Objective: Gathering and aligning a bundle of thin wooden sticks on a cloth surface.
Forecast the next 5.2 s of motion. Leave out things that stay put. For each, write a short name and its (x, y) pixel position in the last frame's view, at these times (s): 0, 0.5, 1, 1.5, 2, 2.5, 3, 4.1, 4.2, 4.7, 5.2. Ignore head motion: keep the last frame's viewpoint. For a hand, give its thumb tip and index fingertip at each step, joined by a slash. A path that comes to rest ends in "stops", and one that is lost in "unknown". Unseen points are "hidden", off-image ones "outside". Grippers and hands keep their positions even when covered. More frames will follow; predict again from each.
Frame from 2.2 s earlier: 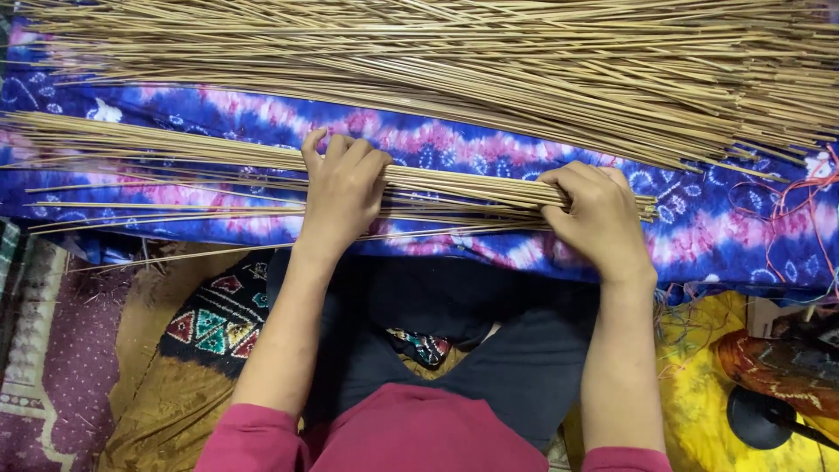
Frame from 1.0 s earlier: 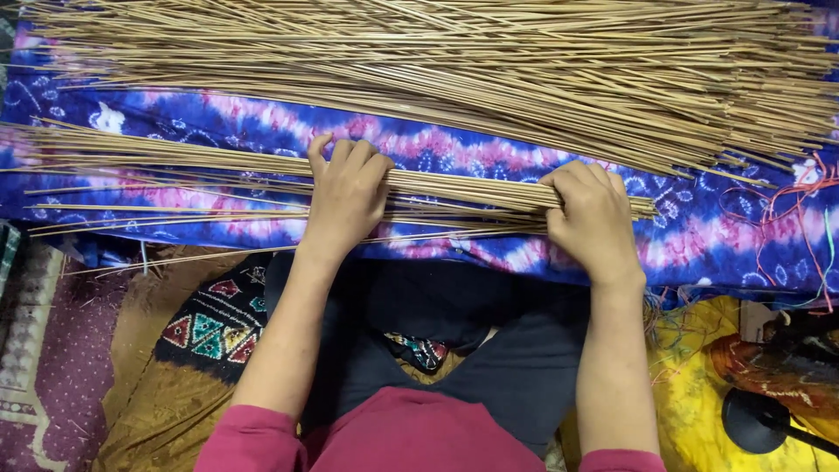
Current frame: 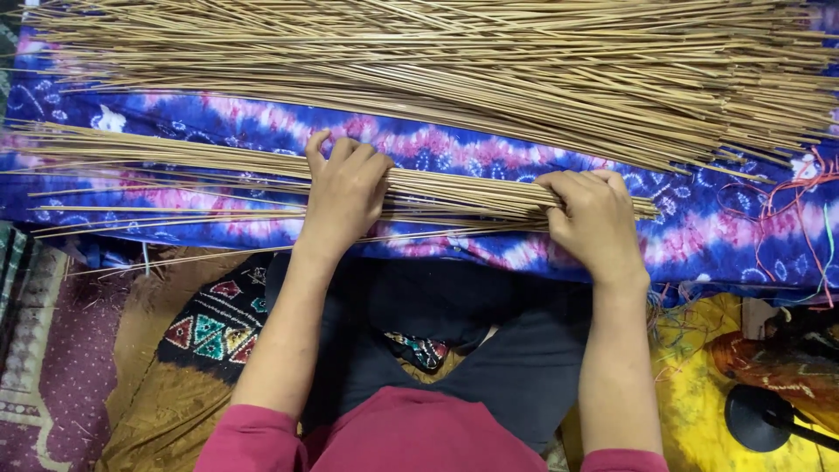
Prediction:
right hand: (556, 213)/(538, 188) (554, 212)/(536, 190) (552, 210)/(535, 192) (553, 210)/(538, 191) (553, 221)/(537, 201) (550, 220)/(534, 194) (539, 214)/(529, 199) (546, 213)/(531, 196) (547, 213)/(532, 198) (546, 213)/(530, 197) (539, 215)/(524, 201)

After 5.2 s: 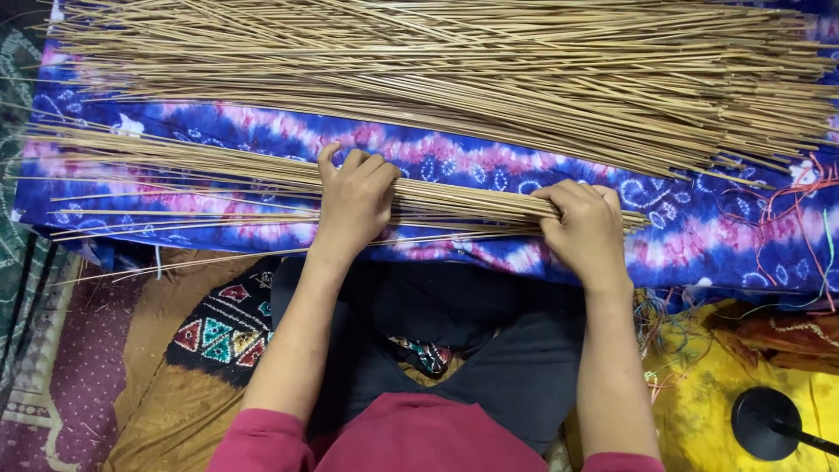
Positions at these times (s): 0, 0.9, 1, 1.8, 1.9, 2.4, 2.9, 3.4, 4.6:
left hand: (389, 183)/(396, 179) (392, 187)/(397, 179) (392, 186)/(398, 180) (393, 195)/(396, 180) (396, 195)/(398, 180) stops

